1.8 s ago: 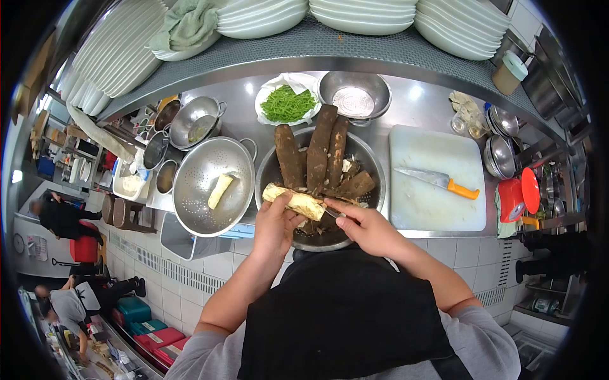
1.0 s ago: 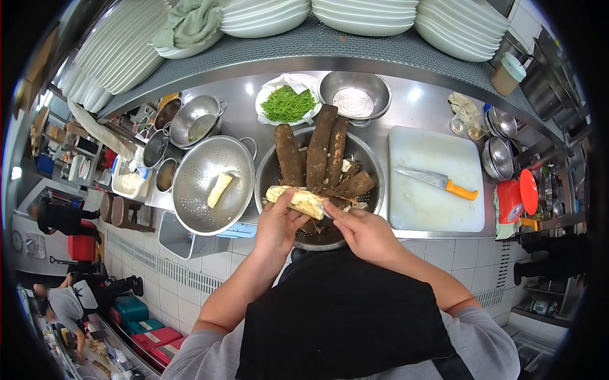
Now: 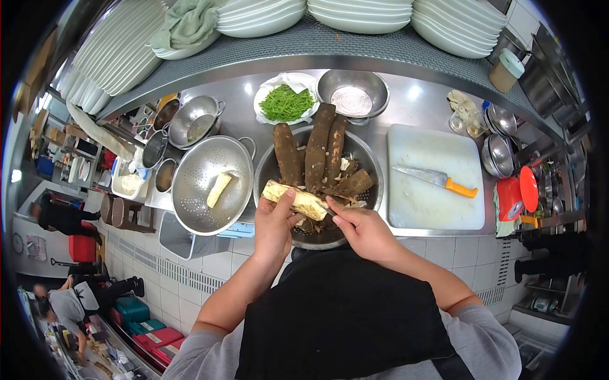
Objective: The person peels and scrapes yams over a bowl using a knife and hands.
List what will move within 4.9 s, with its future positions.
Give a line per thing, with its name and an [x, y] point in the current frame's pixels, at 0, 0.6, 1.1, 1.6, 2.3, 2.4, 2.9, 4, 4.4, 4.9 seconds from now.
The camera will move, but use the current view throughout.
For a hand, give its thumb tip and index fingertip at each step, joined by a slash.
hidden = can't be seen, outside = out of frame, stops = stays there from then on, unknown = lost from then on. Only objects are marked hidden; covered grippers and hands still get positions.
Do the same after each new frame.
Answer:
partly peeled yam: [296, 199] [297, 200] [304, 204] [299, 203] [307, 210] [305, 209] [304, 207] [304, 208] [295, 206] [289, 196]
small dark-handled paring knife: [333, 214] [333, 210] [332, 209] [331, 211] [332, 209] [330, 206] [332, 213] [324, 206] [321, 203] [332, 210]
left hand: [290, 190]/[289, 186] [290, 190]/[290, 187] [300, 193]/[298, 188] [295, 193]/[297, 189] [305, 201]/[304, 193] [303, 198]/[303, 189] [301, 193]/[297, 188] [304, 198]/[302, 190] [290, 198]/[289, 187] [278, 187]/[281, 181]
right hand: [335, 221]/[327, 200] [337, 215]/[325, 211] [334, 218]/[328, 199] [333, 218]/[323, 205] [335, 209]/[323, 210] [333, 209]/[320, 210] [341, 220]/[331, 200] [331, 201]/[316, 198] [327, 208]/[321, 205] [343, 222]/[337, 201]

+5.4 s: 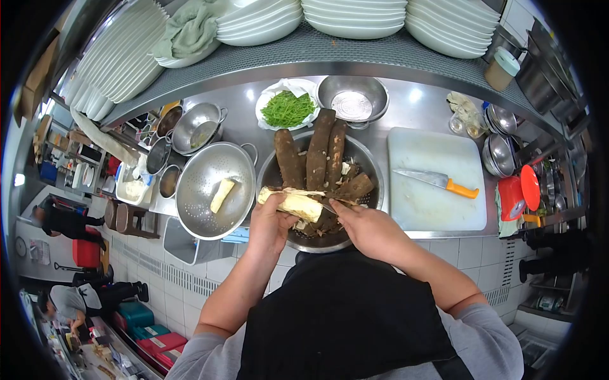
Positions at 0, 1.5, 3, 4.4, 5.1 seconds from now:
left hand: [280, 194]/[285, 188] [285, 196]/[288, 189] [297, 205]/[298, 191] [292, 202]/[295, 190] [287, 204]/[297, 194]
right hand: [343, 221]/[335, 200] [342, 218]/[332, 204] [328, 213]/[327, 217] [335, 214]/[328, 209] [332, 220]/[328, 212]

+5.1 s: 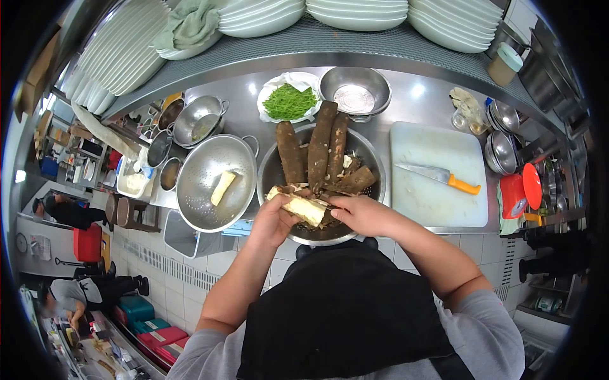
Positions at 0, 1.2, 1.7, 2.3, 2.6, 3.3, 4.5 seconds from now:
small dark-handled paring knife: [330, 205] [320, 199] [318, 213] [314, 200] [326, 202] [352, 207] [332, 185]
left hand: [288, 196]/[298, 186] [282, 195]/[298, 191] [284, 195]/[301, 192] [289, 194]/[306, 199] [290, 196]/[304, 200] [285, 201]/[300, 202] [291, 197]/[305, 196]
right hand: [333, 212]/[329, 204] [327, 206]/[327, 191] [322, 218]/[328, 219] [316, 201]/[317, 206] [315, 206]/[311, 186] [334, 186]/[332, 195] [332, 187]/[340, 197]

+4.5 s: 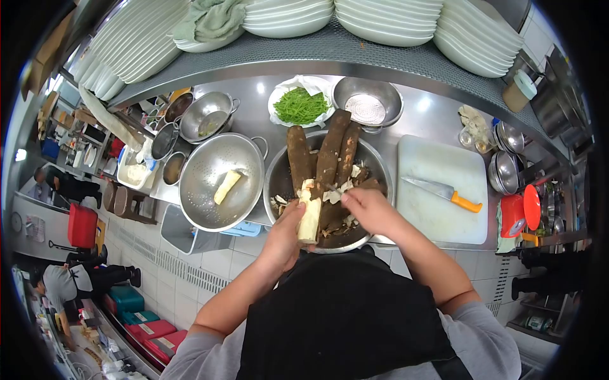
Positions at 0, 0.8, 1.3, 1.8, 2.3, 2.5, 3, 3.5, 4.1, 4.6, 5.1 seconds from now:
partly peeled yam: [309, 211] [318, 214] [317, 210] [316, 211] [319, 219] [316, 216] [314, 217] [318, 223] [318, 223] [310, 213] [320, 220]
small dark-handled paring knife: [343, 195] [337, 189] [328, 200] [325, 212] [333, 197] [343, 188] [322, 215] [354, 189] [342, 182] [336, 203] [353, 181]
left hand: [301, 204]/[315, 204] [313, 209]/[321, 205] [311, 204]/[315, 198] [309, 205]/[316, 199] [312, 211]/[322, 207] [310, 211]/[319, 205] [301, 209]/[318, 214] [305, 215]/[323, 218] [306, 214]/[319, 212] [298, 206]/[317, 207] [305, 209]/[329, 213]
right hand: [342, 197]/[348, 207] [339, 191]/[343, 201] [330, 205]/[337, 213] [330, 215]/[338, 222] [335, 199]/[339, 209] [343, 190]/[342, 206] [328, 219]/[336, 221] [353, 188]/[352, 198] [346, 191]/[349, 196] [340, 208]/[345, 213] [355, 186]/[357, 194]

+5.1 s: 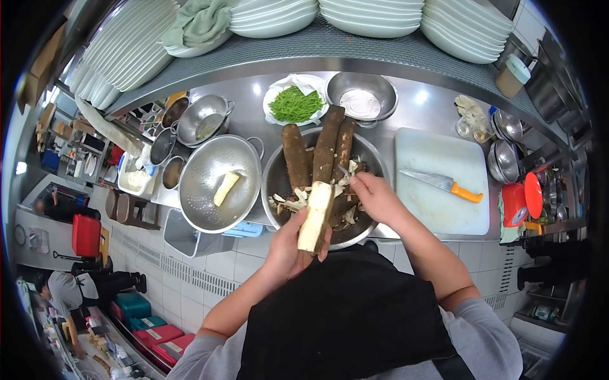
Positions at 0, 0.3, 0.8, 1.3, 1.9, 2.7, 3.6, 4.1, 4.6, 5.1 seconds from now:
partly peeled yam: [316, 217] [295, 201] [283, 185] [290, 187] [292, 187] [296, 195] [306, 207] [303, 205] [305, 207] [305, 210]
small dark-handled paring knife: [348, 176] [336, 188] [322, 212] [326, 205] [323, 200] [324, 205] [345, 213] [325, 208] [321, 205] [320, 207]
left hand: [300, 206]/[325, 209] [284, 193]/[307, 194] [271, 184]/[286, 172] [281, 185]/[290, 173] [291, 185]/[295, 175] [290, 187]/[298, 182] [302, 196]/[304, 189] [297, 197]/[303, 191] [300, 198]/[306, 190] [300, 201]/[308, 194]
right hand: [350, 181]/[353, 189] [341, 195]/[344, 200] [328, 223]/[318, 192] [329, 211]/[317, 193] [326, 207]/[317, 184] [328, 213]/[319, 184] [330, 209]/[317, 204] [332, 219]/[320, 196] [328, 211]/[320, 192] [323, 217]/[314, 200]

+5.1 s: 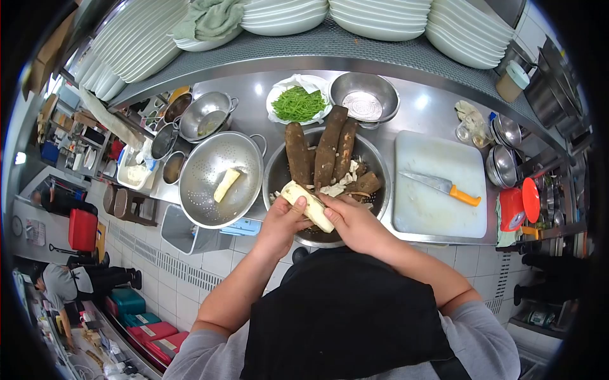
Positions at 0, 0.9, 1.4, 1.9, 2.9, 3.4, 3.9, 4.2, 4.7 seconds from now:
partly peeled yam: [307, 206] [312, 209] [311, 203] [314, 207] [309, 206] [317, 214] [312, 207] stops
left hand: [303, 197]/[311, 191] [305, 200]/[311, 192] [316, 202]/[315, 190] [311, 202]/[314, 190] [323, 212]/[314, 196] [319, 217]/[315, 199] [321, 215]/[315, 199] [322, 216]/[316, 200] [310, 206]/[310, 191]
right hand: [325, 213]/[317, 197] [327, 203]/[320, 200] [328, 203]/[321, 185] [326, 200]/[317, 188] [328, 211]/[319, 188] [326, 203]/[314, 196] [328, 208]/[319, 186] [326, 203]/[317, 187] [331, 201]/[328, 206]

